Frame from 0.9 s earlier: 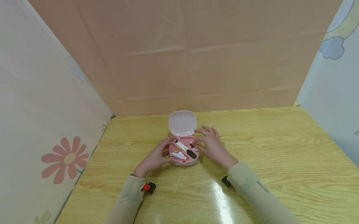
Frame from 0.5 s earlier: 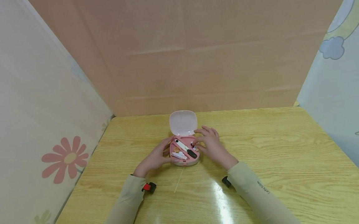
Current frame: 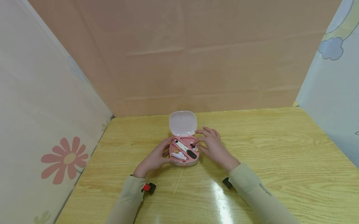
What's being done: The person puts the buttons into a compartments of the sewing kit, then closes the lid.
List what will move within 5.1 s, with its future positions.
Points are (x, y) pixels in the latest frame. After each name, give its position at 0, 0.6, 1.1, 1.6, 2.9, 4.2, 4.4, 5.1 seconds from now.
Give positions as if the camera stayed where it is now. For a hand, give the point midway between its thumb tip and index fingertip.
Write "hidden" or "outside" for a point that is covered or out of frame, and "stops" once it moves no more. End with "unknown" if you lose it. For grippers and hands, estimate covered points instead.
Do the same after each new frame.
pale pink sewing kit lid: (183, 123) (183, 123) (183, 123) (183, 123) (183, 123) (184, 145) stops
right hand: (198, 148) (201, 146) (208, 145) (209, 141) (210, 119) (208, 125) (201, 132) (194, 141)

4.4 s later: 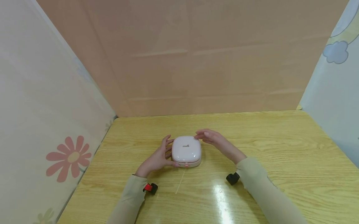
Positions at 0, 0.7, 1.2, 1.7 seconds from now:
right hand: (204, 133) (196, 142) (191, 152) (189, 155)

